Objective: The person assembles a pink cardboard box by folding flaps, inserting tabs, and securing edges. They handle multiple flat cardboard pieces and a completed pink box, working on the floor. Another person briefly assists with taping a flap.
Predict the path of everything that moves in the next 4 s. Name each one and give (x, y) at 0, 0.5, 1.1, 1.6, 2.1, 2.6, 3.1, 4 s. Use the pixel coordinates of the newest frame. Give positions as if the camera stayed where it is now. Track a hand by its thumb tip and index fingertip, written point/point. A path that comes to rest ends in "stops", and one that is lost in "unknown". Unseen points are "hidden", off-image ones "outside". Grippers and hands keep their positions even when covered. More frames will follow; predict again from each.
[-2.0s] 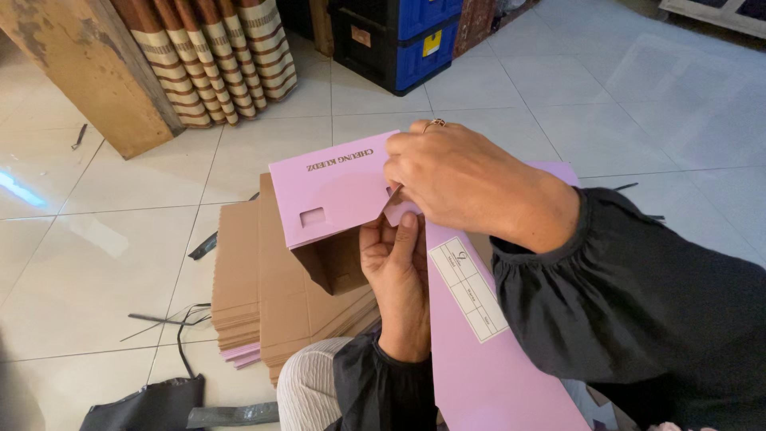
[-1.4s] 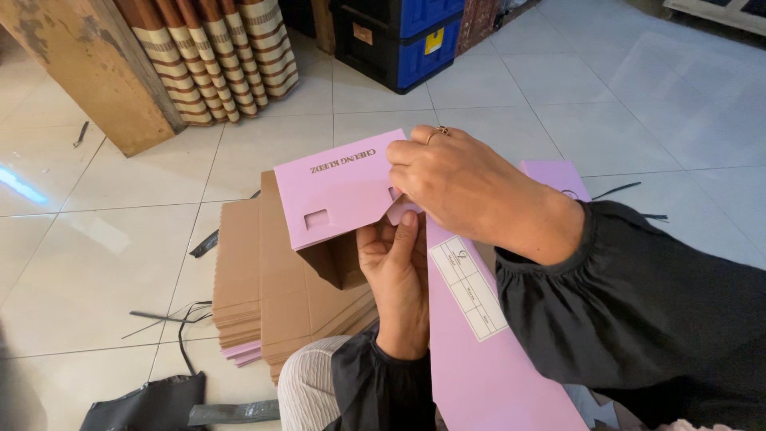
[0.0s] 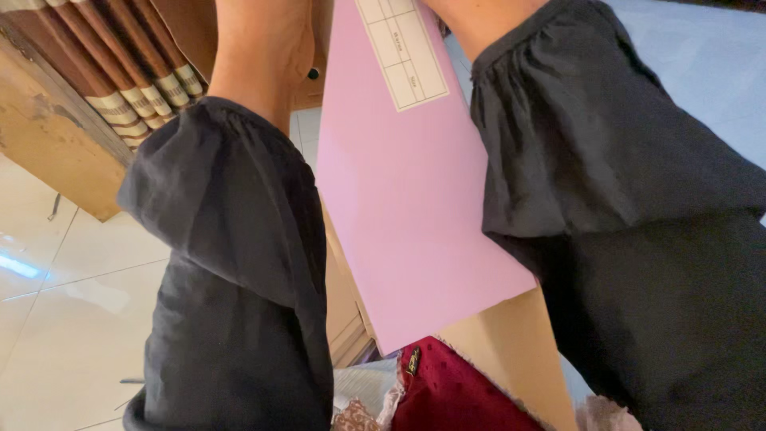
pink cardboard box with open lid: (371, 152) (346, 150) (249, 182) (352, 238) (350, 235) (381, 229) (414, 248) (445, 276)

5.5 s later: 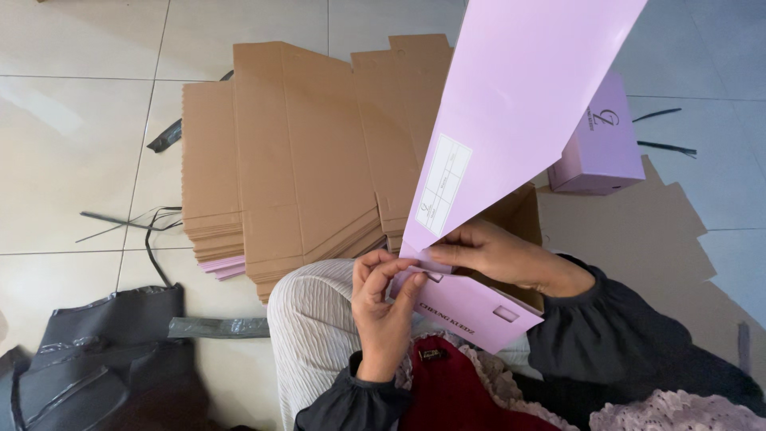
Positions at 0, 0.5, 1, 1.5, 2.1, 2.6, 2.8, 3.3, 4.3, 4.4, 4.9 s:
pink cardboard box with open lid: (473, 186) (483, 177) (485, 185) (495, 181) (486, 174) (520, 189) (529, 189) (507, 172) (467, 155) (465, 154) (447, 162)
left hand: (422, 277)/(412, 263) (423, 285)/(422, 276) (427, 279)/(418, 271) (430, 273)/(419, 263) (421, 264)/(417, 253) (422, 278)/(426, 277) (421, 280)/(424, 279) (420, 256)/(417, 254) (420, 247)/(414, 239) (423, 248)/(414, 236) (450, 268)/(439, 252)
right hand: (434, 254)/(421, 249) (441, 255)/(434, 258) (440, 250)/(426, 244) (446, 251)/(437, 237) (447, 242)/(430, 239) (459, 257)/(454, 246) (457, 260)/(453, 250) (455, 258)/(442, 249) (447, 242)/(435, 235) (454, 254)/(438, 234) (464, 257)/(440, 241)

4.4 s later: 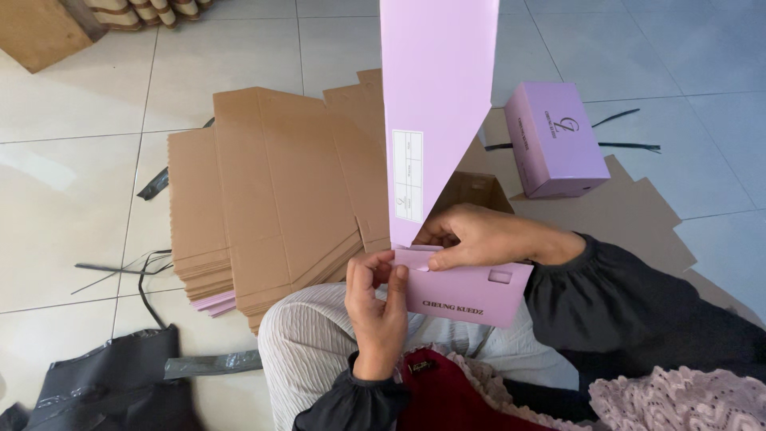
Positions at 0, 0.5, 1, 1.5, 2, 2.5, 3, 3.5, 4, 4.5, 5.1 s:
pink cardboard box with open lid: (431, 174) (414, 182) (423, 178) (446, 174) (475, 169) (458, 174) (455, 197) (478, 205) (440, 208) (425, 203) (455, 197)
left hand: (401, 265)/(392, 255) (428, 282)/(414, 267) (421, 281)/(422, 272) (442, 291)/(418, 244) (462, 294)/(424, 227) (460, 294)/(419, 235) (460, 315)/(418, 267) (449, 316)/(426, 296) (432, 320)/(418, 309) (411, 306)/(420, 281) (403, 303)/(429, 271)
right hand: (432, 268)/(416, 250) (440, 270)/(417, 257) (443, 272)/(411, 251) (460, 271)/(449, 248) (461, 268)/(462, 263) (460, 274)/(464, 266) (459, 314)/(461, 301) (448, 319)/(447, 312) (443, 303)/(430, 296) (464, 308)/(459, 292) (447, 301)/(439, 284)

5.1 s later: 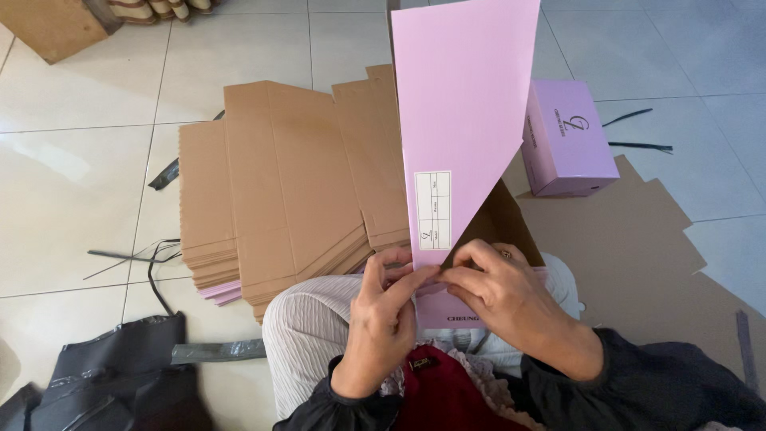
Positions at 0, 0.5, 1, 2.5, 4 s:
pink cardboard box with open lid: (461, 192) (455, 191) (444, 188) (430, 186) (434, 200)
left hand: (406, 295)/(432, 264) (412, 286)/(428, 262) (402, 264)/(399, 232) (386, 284)/(386, 273) (368, 289)/(369, 279)
right hand: (450, 295)/(442, 278) (446, 294)/(444, 276) (425, 298)/(421, 284) (409, 278)/(382, 262) (382, 281)/(390, 275)

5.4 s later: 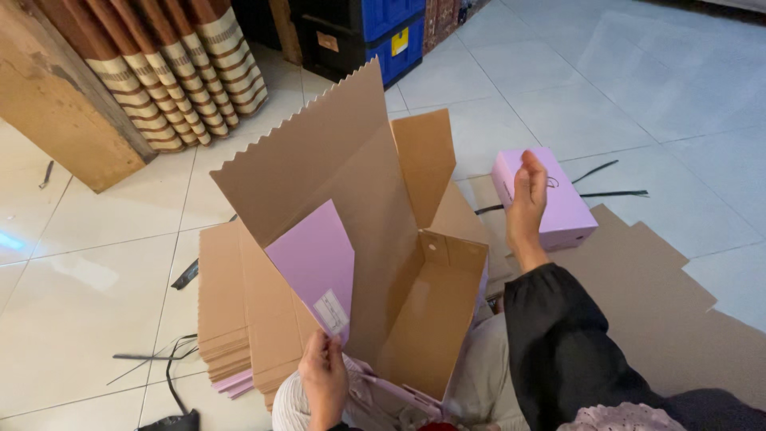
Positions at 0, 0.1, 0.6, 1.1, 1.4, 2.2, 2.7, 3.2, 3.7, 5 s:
pink cardboard box with open lid: (377, 257) (378, 257) (393, 230) (387, 228) (387, 228) (395, 225) (399, 220) (406, 221) (406, 226) (397, 243)
left hand: (334, 338)/(332, 329) (334, 334)/(333, 326) (320, 270)/(320, 261) (313, 262)/(315, 259) (319, 263)/(320, 254) (320, 263)/(319, 261) (324, 263)/(321, 257) (329, 261)/(327, 255) (333, 266)/(332, 260) (318, 304)/(322, 304)
right hand: (523, 163)/(524, 144) (496, 164)/(485, 156) (454, 208)/(444, 204) (459, 223)/(448, 210) (459, 222)/(450, 206) (470, 241)/(474, 238) (463, 234)/(462, 225) (466, 234)/(476, 231) (469, 233)/(482, 233) (335, 296)/(336, 295)

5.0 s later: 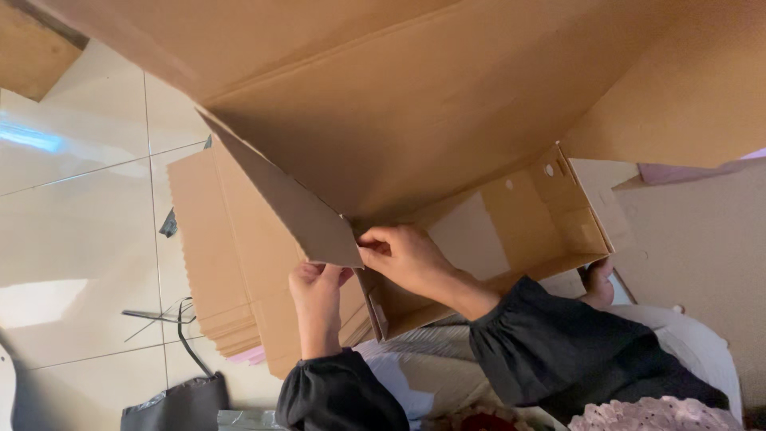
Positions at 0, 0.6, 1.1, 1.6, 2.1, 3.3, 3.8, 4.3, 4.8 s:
pink cardboard box with open lid: (443, 168) (472, 154) (476, 153) (416, 182) (342, 169) (437, 165) (541, 158) (570, 148) (593, 150)
left hand: (339, 252)/(344, 250) (351, 239)/(358, 235) (353, 236)/(360, 231) (337, 260)/(335, 256) (314, 268)/(317, 267) (360, 261)/(372, 262) (435, 260)/(435, 233) (451, 249)/(450, 226) (454, 260)/(448, 224)
right hand: (359, 253)/(361, 245) (379, 238)/(387, 240) (384, 244)/(380, 242) (396, 291)/(357, 271) (393, 315)/(381, 304) (373, 275)/(374, 260) (452, 246)/(458, 221) (462, 245)/(467, 234) (482, 234)/(483, 217)

